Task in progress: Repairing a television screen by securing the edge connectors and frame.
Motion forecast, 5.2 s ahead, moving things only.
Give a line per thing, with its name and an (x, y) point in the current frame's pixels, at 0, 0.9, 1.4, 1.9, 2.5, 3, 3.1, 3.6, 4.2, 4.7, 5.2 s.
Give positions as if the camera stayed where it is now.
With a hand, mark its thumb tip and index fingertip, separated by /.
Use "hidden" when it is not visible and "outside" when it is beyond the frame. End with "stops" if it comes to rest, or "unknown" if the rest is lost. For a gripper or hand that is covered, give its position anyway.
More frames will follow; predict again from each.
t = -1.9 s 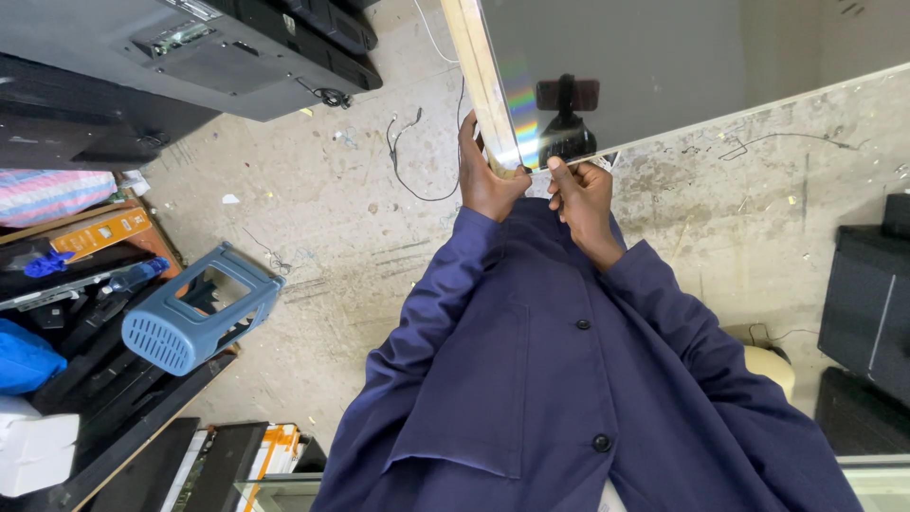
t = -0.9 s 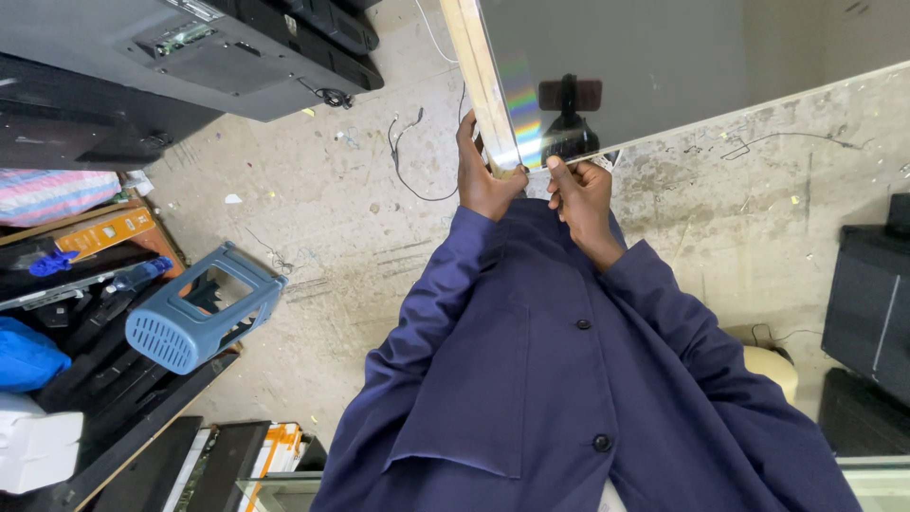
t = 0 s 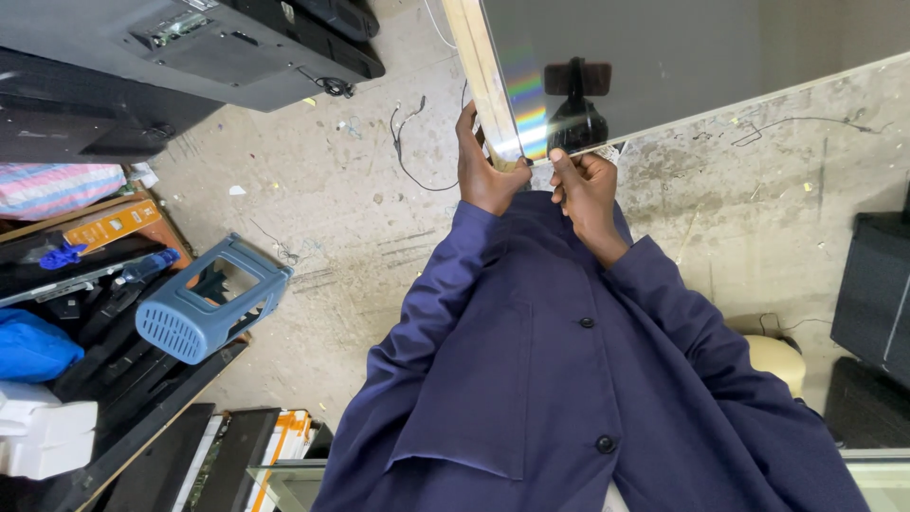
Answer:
left hand: (528, 164)/(473, 100) (527, 163)/(522, 161) (522, 162)/(519, 166) (512, 163)/(515, 169) (521, 164)/(506, 158) (520, 160)/(513, 159) (518, 162)/(513, 161) (521, 161)/(515, 162) stops

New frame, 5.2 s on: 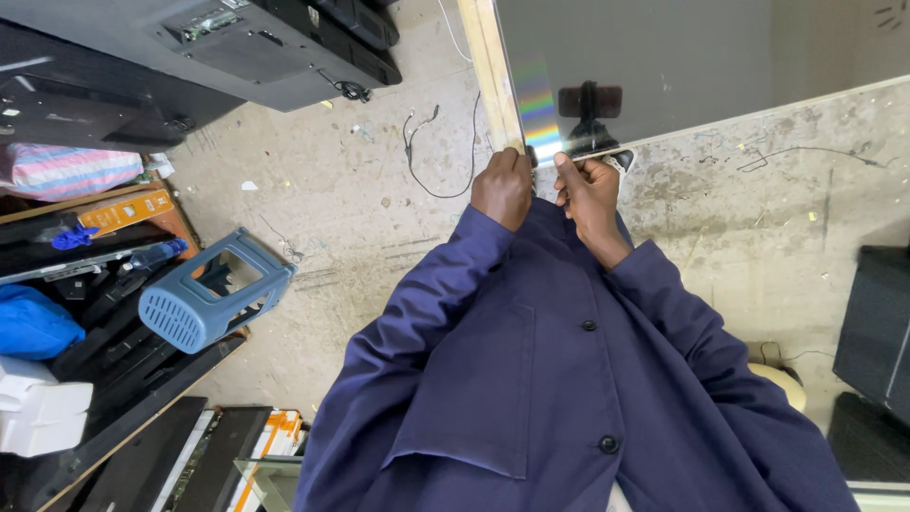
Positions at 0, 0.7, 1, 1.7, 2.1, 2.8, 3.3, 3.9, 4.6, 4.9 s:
right hand: (559, 155)/(557, 177) (559, 157)/(559, 179) (560, 158)/(559, 180) (536, 167)/(532, 176) (529, 161)/(527, 172) (524, 166)/(522, 170) (529, 168)/(520, 174) (518, 161)/(516, 163) (523, 162)/(517, 165) (512, 151)/(512, 152)

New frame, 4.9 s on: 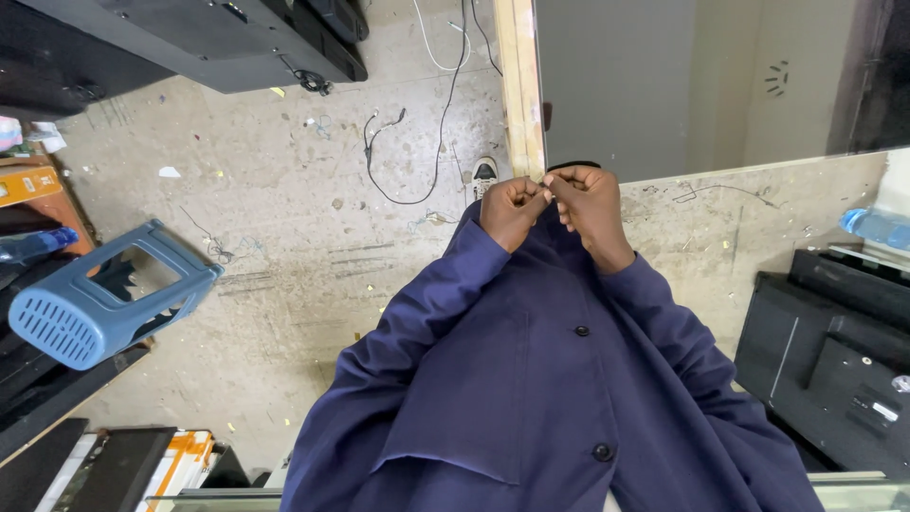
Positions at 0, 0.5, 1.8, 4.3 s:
left hand: (548, 196)/(549, 199) (544, 170)/(544, 175) (531, 164)/(531, 155) (526, 178)/(527, 170)
right hand: (548, 179)/(545, 179) (542, 189)/(542, 191) (584, 173)/(580, 170) unknown

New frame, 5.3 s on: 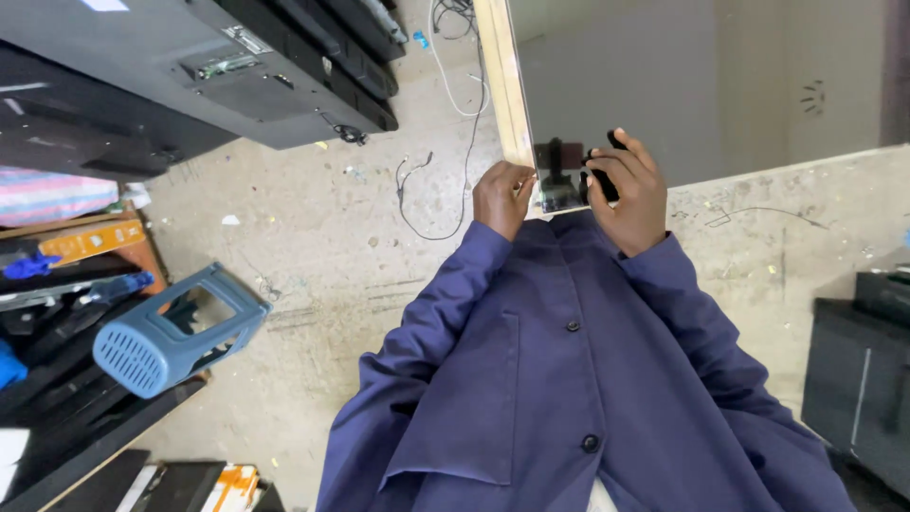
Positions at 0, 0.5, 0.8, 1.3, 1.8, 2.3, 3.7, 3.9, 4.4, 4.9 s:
right hand: (594, 175)/(590, 163) (591, 169)/(584, 150) (596, 172)/(587, 151) (600, 171)/(589, 151) (601, 169)/(590, 152) (600, 171)/(589, 153) (592, 184)/(584, 164) (591, 184)/(583, 165) (594, 175)/(584, 161) (550, 181)/(554, 175)

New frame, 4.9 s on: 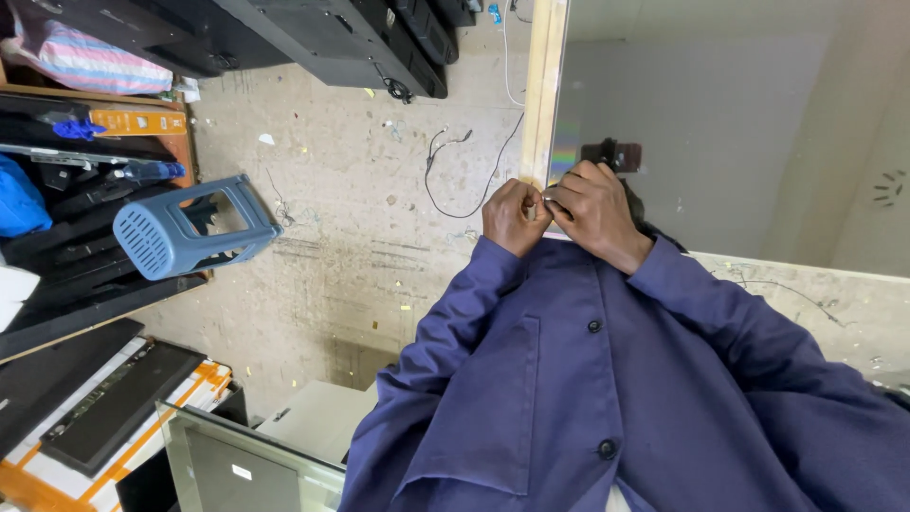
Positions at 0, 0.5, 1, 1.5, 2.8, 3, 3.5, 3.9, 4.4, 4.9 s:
left hand: (540, 205)/(535, 207) (538, 195)/(535, 213) (544, 196)/(544, 204) (547, 203)/(547, 212) (545, 185)/(540, 183) (545, 186)/(540, 185) (540, 185)/(539, 194) (539, 188)/(540, 192) (543, 188)/(545, 195) (543, 189)/(537, 188)
right hand: (547, 202)/(552, 197) (547, 197)/(546, 204) (541, 204)/(548, 211) (543, 186)/(543, 187) (555, 181)/(555, 183) stops

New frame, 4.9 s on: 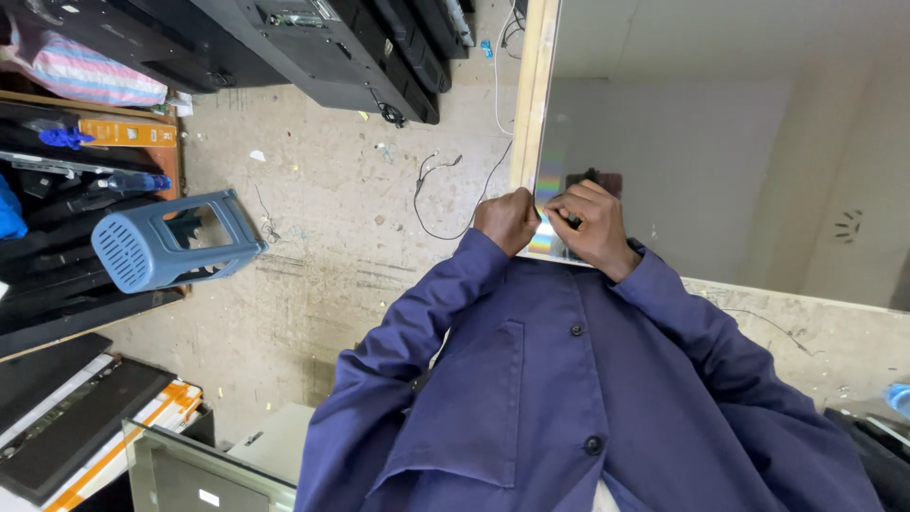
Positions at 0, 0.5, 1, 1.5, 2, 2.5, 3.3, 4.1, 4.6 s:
small strip of clear tape: hidden (530, 207) (529, 207) (529, 216) (530, 210) (530, 205) (525, 199) (535, 196) (533, 181)
left hand: (530, 211)/(524, 210) (525, 209)/(522, 213) (527, 200)/(531, 217) (533, 205)/(530, 213) (531, 216)/(530, 224) (534, 194)/(533, 204) (521, 192)/(526, 208) (535, 199)/(534, 208) (534, 170)/(536, 183)
right hand: (546, 208)/(547, 209) (532, 209)/(536, 210) (532, 205)/(533, 209) (529, 213)/(533, 218) (532, 201)/(533, 205) (528, 208)/(538, 215) (530, 196)/(535, 199) (536, 178)/(540, 180) (533, 180)/(536, 183)

